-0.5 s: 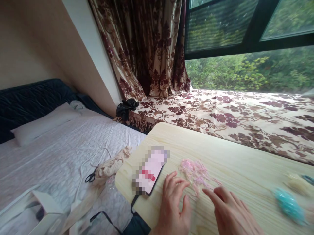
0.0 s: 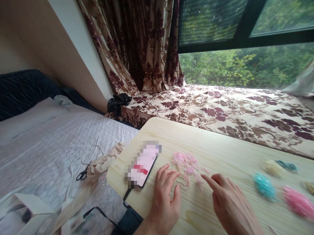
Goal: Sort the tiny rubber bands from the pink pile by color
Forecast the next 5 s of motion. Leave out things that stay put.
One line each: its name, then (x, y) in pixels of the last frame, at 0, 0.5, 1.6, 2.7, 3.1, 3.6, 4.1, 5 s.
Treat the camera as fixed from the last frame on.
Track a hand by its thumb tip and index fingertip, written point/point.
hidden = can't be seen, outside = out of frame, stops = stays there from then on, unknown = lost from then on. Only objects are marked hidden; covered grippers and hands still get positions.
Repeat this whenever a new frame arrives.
tiny pink rubber band: (206, 171) (204, 169) (210, 184) outside hidden hidden hidden hidden
right hand: (214, 187)/(198, 175) (216, 173)/(201, 165) (214, 181)/(214, 189) outside (230, 213)/(223, 205) (218, 196)/(206, 186) (215, 198)/(203, 189) (220, 194)/(210, 187)

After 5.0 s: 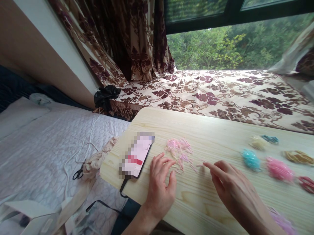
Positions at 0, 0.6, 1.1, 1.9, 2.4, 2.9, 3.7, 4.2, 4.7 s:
right hand: (212, 172)/(203, 167) (205, 166)/(207, 174) unknown

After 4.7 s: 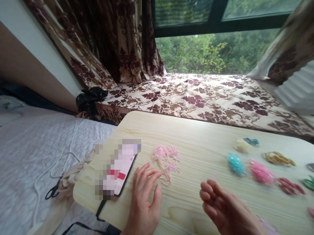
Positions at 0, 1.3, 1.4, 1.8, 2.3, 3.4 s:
tiny pale pink rubber band: hidden outside outside outside (291, 177) hidden
right hand: (214, 182)/(207, 185) outside outside outside (302, 181)/(285, 179) (196, 195)/(183, 180)

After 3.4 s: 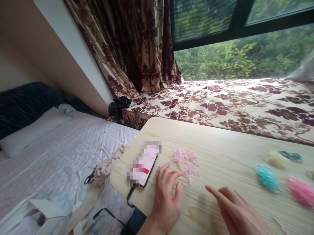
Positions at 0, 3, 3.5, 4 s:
tiny peach rubber band: hidden (186, 186) (188, 192) (192, 194)
right hand: (216, 200)/(202, 184) (199, 203)/(186, 188) (203, 204)/(190, 192) unknown

